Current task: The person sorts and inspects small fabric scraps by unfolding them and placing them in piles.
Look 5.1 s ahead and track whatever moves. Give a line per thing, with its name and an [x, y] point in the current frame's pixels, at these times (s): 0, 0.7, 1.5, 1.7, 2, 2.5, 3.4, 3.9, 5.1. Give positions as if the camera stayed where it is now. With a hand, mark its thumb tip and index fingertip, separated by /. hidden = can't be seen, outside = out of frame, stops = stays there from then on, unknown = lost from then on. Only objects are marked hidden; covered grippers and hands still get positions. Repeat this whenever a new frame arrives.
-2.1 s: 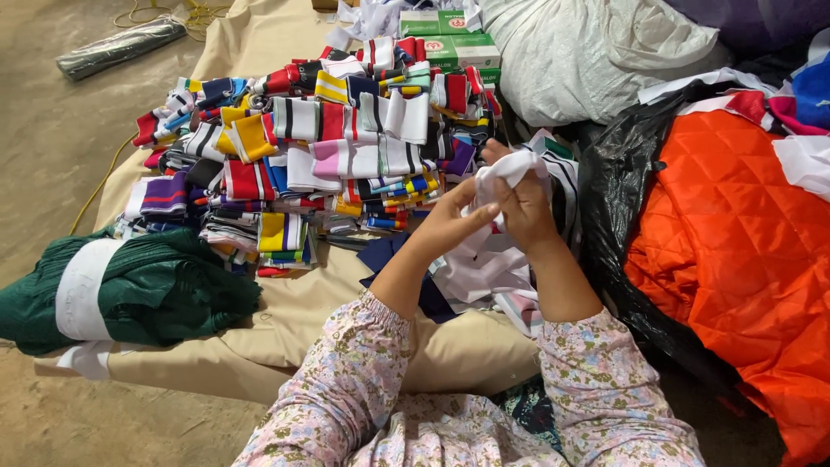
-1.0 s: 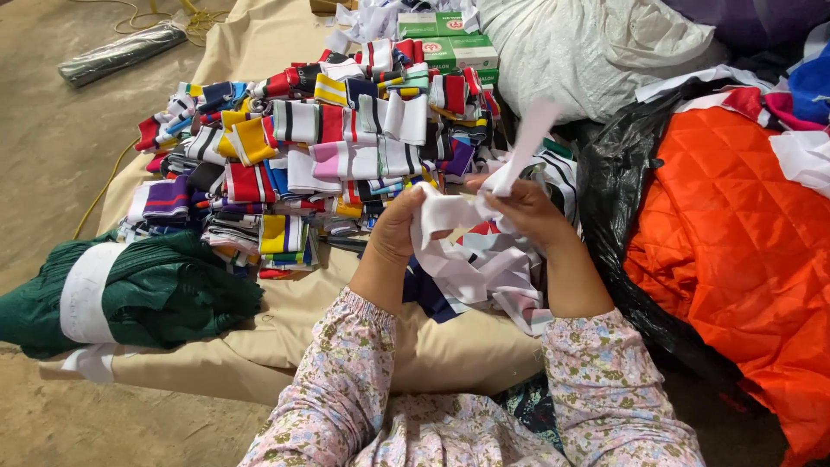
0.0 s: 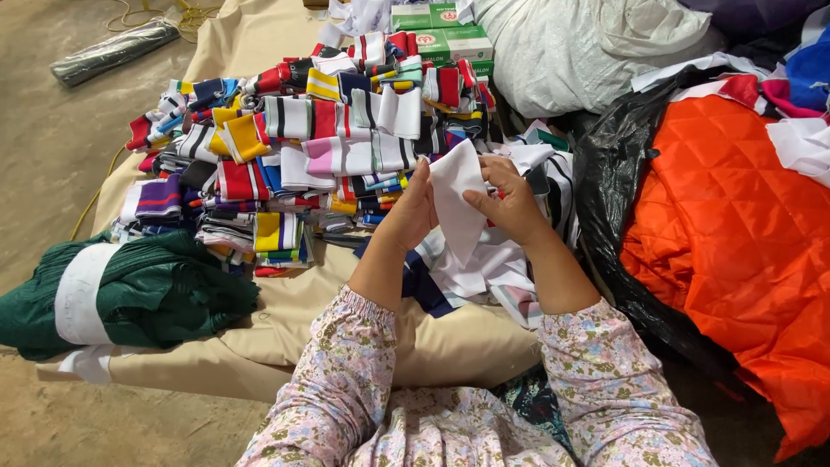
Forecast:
white fabric strip: [459, 192] [473, 199] [472, 184] [466, 176] [469, 159] [462, 138] [445, 207] [429, 189] [464, 202]
left hand: [419, 159]/[455, 166] [468, 192]/[471, 181] [457, 202]/[461, 194] [415, 180]/[439, 172] [439, 215]/[470, 183] [414, 172]/[442, 148] [421, 169]/[437, 172] [392, 175]/[419, 179] [413, 198]/[416, 216]
right hand: [461, 192]/[465, 178] [483, 179]/[481, 182] [492, 123]/[491, 124] [504, 108]/[501, 102] [512, 102]/[507, 85] [604, 117]/[613, 119] [483, 159]/[475, 146] [486, 191]/[458, 157] [521, 141]/[521, 141]

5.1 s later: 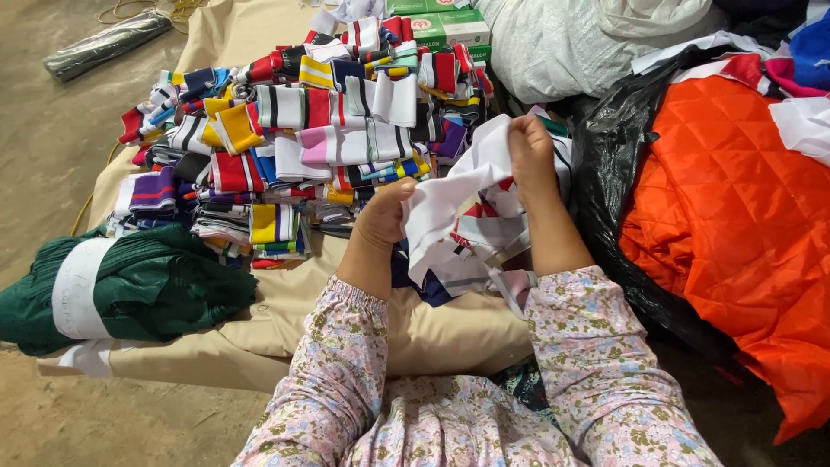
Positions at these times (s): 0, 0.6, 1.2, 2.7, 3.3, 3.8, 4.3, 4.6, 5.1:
white fabric strip: [454, 192] [465, 213] [483, 197] [468, 183] [452, 199] [467, 189] [458, 188] [447, 187] [482, 160]
left hand: [402, 190]/[405, 208] [474, 182]/[463, 146] [459, 172]/[462, 151] [450, 174]/[460, 175] [437, 161]/[438, 147] [433, 157]/[437, 138] [451, 164]/[454, 164] [427, 151]/[434, 151] [447, 194]/[460, 186]
right hand: [510, 129]/[509, 130] [458, 159]/[453, 154] [480, 122]/[481, 106] [495, 97]/[495, 82] [448, 164]/[456, 178] [479, 127]/[480, 125] [462, 143]/[462, 132] [469, 138]/[463, 129] [529, 112]/[531, 95]

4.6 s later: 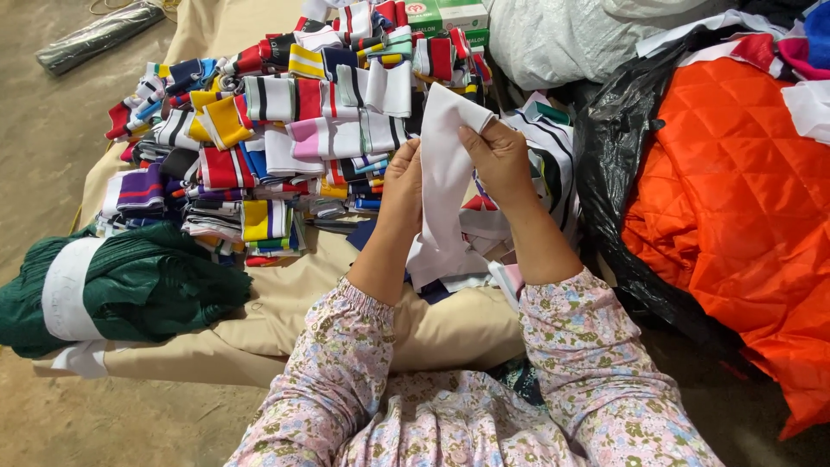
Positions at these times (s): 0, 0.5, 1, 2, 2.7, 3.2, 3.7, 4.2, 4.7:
white fabric strip: [444, 182] [479, 154] [494, 161] [473, 170] [497, 171] [467, 171] [439, 182] [440, 188] [431, 182]
left hand: [423, 145]/[430, 145] [443, 189]/[457, 180] [460, 188]/[467, 176] [466, 174]/[477, 177] [482, 209]/[488, 205] [438, 169]/[445, 162] [419, 150]/[427, 142] [416, 151]/[424, 147] [404, 148]/[414, 142]
right hand: [465, 131]/[459, 122] [526, 104]/[529, 86] [552, 94]/[568, 68] [503, 125]/[525, 78] [545, 98]/[566, 71] [538, 105]/[558, 84] [469, 130]/[462, 169] [470, 138]/[462, 126] [469, 134]/[446, 150]

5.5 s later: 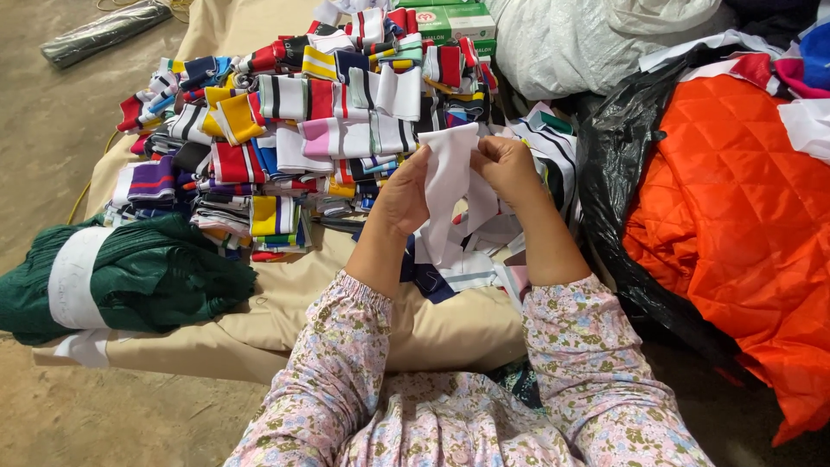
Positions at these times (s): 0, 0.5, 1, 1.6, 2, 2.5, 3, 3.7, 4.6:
white fabric strip: [447, 175] [458, 181] [476, 155] [465, 161] [455, 167] [451, 178] [472, 146] [458, 174] [473, 170]
left hand: [422, 146]/[443, 146] [427, 145]/[443, 139] [438, 156]/[446, 150] [440, 151]/[440, 159] [417, 144]/[428, 155] [442, 157]/[443, 145] [423, 142]/[455, 161] [435, 155]/[443, 155] [432, 184]/[467, 197]
right hand: [467, 154]/[473, 163] [483, 130]/[464, 147] [512, 123]/[514, 99] [489, 142]/[501, 109] [498, 149]/[515, 109] [453, 167]/[452, 165] [489, 135]/[502, 101] [480, 186]/[451, 143] [506, 115]/[505, 108]

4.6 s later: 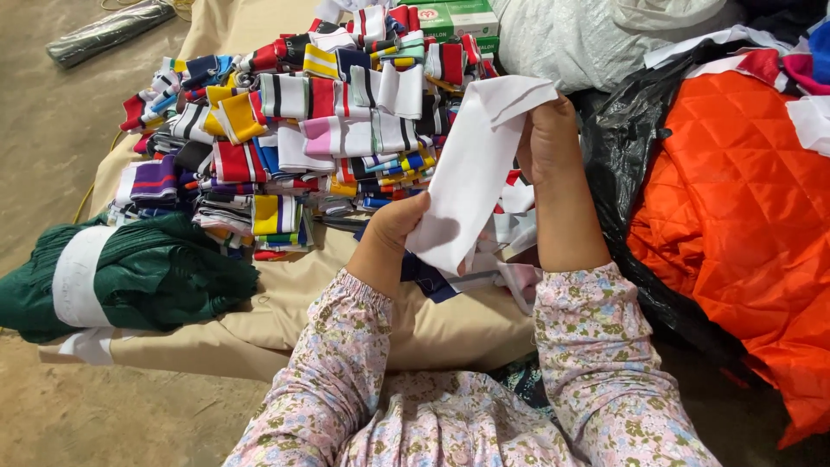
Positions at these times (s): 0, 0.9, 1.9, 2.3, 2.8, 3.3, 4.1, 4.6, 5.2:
white fabric strip: [472, 169] [544, 164] [463, 219] [462, 220] [452, 235] [452, 224] [452, 234] [448, 221] [457, 213]
left hand: [432, 183]/[466, 195] [451, 272]/[442, 273] [468, 184]/[470, 193] [456, 173]/[462, 182] [424, 148]/[448, 159] [446, 160]/[447, 146] [442, 163]/[448, 169] [433, 164]/[430, 125] [449, 163]/[430, 123]
right hand: [505, 113]/[504, 107] [655, 79]/[662, 54] [498, 129]/[498, 127] [488, 123]/[487, 117] [470, 164]/[460, 156] [494, 119]/[481, 123] [467, 170]/[463, 155] [488, 173]/[457, 152] [473, 160]/[470, 151]

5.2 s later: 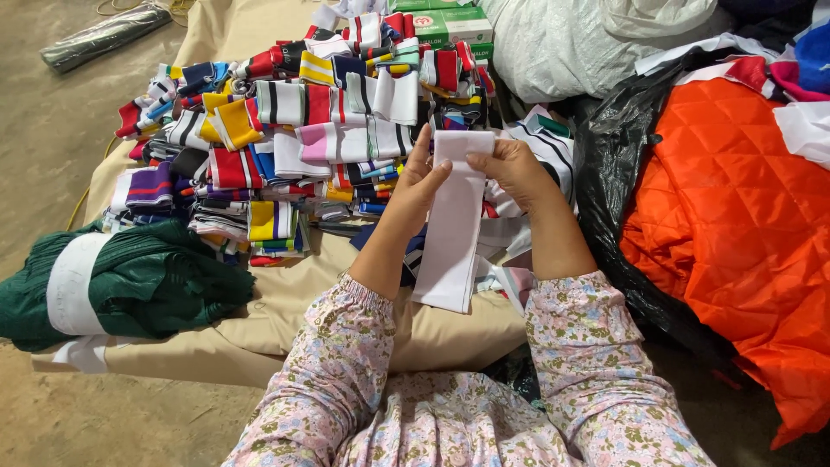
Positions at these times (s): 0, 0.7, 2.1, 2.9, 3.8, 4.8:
white fabric strip: [455, 215] [466, 198] [451, 217] [473, 180] [453, 204] [474, 177]
left hand: [446, 166]/[428, 126] [462, 174]/[466, 171] [432, 150]/[443, 151] [460, 169]/[470, 172] [427, 138]/[445, 152] [461, 183]/[468, 180]
right hand: [470, 163]/[468, 154] [487, 136]/[489, 129] [477, 172]/[452, 151] [497, 129]/[497, 116] [465, 171]/[454, 151] [487, 136]/[489, 124]

